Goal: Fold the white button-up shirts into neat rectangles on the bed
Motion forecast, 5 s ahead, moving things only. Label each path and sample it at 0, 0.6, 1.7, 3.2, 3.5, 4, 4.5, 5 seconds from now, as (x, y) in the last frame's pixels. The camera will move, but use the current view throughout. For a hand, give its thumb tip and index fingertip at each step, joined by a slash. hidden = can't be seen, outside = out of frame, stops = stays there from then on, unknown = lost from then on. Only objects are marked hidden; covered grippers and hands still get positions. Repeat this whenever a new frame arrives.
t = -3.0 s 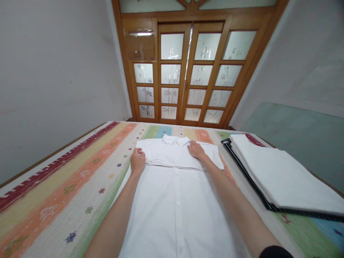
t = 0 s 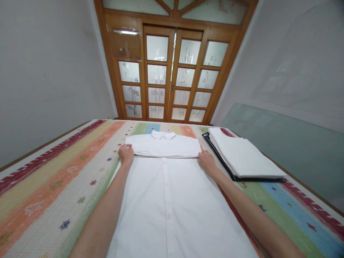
left hand: (130, 148)/(133, 147) (128, 149)/(132, 147) (150, 153)/(147, 147) (144, 145)/(144, 139) (149, 141)/(146, 140) (156, 143)/(154, 139) (158, 142)/(155, 139) (152, 140)/(149, 137)
right hand: (202, 157)/(199, 158) (201, 162)/(204, 160) (189, 146)/(193, 143) (186, 146)/(183, 142) (179, 142)/(183, 140) (172, 142)/(173, 136) (171, 142)/(171, 138) (174, 141)/(178, 137)

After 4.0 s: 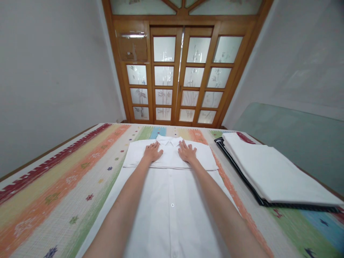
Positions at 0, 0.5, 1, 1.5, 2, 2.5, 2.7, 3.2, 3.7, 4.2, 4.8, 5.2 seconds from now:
left hand: (162, 150)/(159, 144) (163, 149)/(160, 145) (157, 146)/(154, 142) (144, 149)/(143, 145) (138, 158)/(135, 151) (118, 200)/(120, 183) (104, 234)/(111, 205) (122, 211)/(128, 187) (164, 202)/(169, 184) (126, 248)/(137, 213) (114, 198)/(110, 184) (115, 207)/(119, 196)
right hand: (180, 149)/(181, 142) (178, 149)/(177, 144) (182, 148)/(186, 143) (197, 152)/(200, 147) (202, 162)/(201, 155) (225, 203)/(218, 185) (238, 232)/(231, 207) (219, 214)/(210, 189) (175, 205)/(170, 182) outside/(209, 229) (231, 197)/(232, 190) (227, 201)/(238, 203)

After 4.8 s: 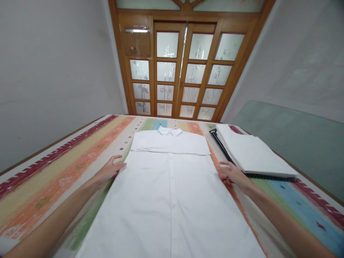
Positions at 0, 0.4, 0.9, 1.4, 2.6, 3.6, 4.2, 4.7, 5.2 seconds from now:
white button-up shirt: (171, 178) (171, 178) (172, 179) (172, 181) (173, 186) (172, 188) (172, 184) (171, 176) (170, 168)
left hand: (129, 163)/(124, 158) (131, 168)/(131, 166) (128, 166)/(129, 165) (129, 167)/(124, 171) (128, 166)/(120, 171) (123, 178)/(123, 165) (120, 167)/(122, 158) (126, 164)/(123, 154) (126, 156)/(124, 146)
right hand: (215, 168)/(218, 165) (212, 169)/(220, 172) (220, 173)/(216, 168) (219, 173)/(221, 176) (216, 171)/(218, 169) (224, 186)/(221, 174) (227, 172)/(224, 169) (218, 168)/(215, 160) (219, 161)/(216, 152)

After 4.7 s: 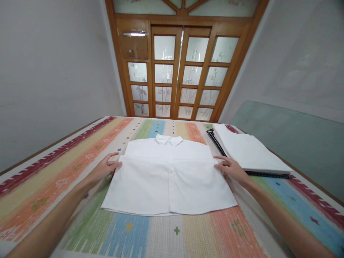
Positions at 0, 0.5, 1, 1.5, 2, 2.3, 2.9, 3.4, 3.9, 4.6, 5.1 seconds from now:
white button-up shirt: (170, 176) (169, 168) (169, 165) (169, 160) (169, 160) (168, 160) (168, 159) (169, 160) (169, 161) (172, 164) (172, 163)
left hand: (124, 163)/(121, 155) (124, 156)/(122, 147) (126, 156)/(123, 146) (129, 150)/(123, 143) (130, 144)/(129, 138) (124, 150)/(124, 150) (126, 166)/(122, 165) (120, 171)/(117, 167) (117, 178)/(114, 170) (127, 180)/(121, 172) (127, 182)/(120, 172)
right hand: (215, 166)/(212, 159) (215, 159)/(213, 151) (212, 157)/(209, 151) (205, 153)/(204, 148) (205, 148)/(204, 147) (210, 152)/(209, 151) (213, 171)/(216, 166) (221, 174)/(224, 168) (224, 179)/(230, 172) (227, 185)/(226, 174) (227, 183)/(227, 175)

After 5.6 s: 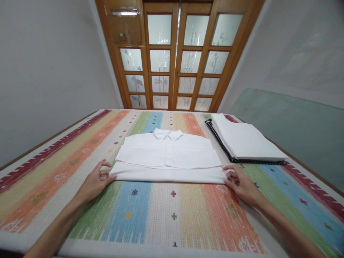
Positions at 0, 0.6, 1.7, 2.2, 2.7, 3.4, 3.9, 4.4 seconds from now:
left hand: (118, 175)/(110, 168) (164, 190)/(170, 173) (129, 185)/(130, 175) (136, 178)/(138, 168) (137, 165)/(136, 166) (140, 153)/(138, 143) (133, 147)/(130, 140) (160, 144)/(160, 138)
right hand: (223, 180)/(223, 172) (176, 187)/(165, 175) (209, 187)/(203, 173) (199, 175)/(194, 169) (203, 167)/(201, 167) (197, 153)/(196, 145) (201, 151)/(201, 145) (174, 144)/(176, 138)

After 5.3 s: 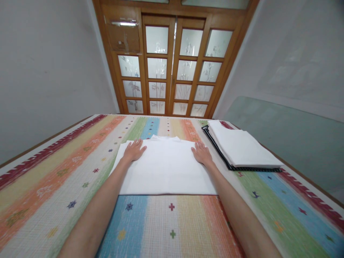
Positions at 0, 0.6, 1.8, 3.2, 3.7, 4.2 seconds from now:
left hand: (145, 147)/(142, 141) (144, 147)/(140, 141) (139, 153)/(137, 146) (173, 183)/(170, 165) stops
right hand: (193, 148)/(196, 144) (192, 149)/(195, 144) (190, 154)/(194, 147) (150, 146)/(153, 139) (168, 145)/(170, 140) (167, 146)/(167, 141)

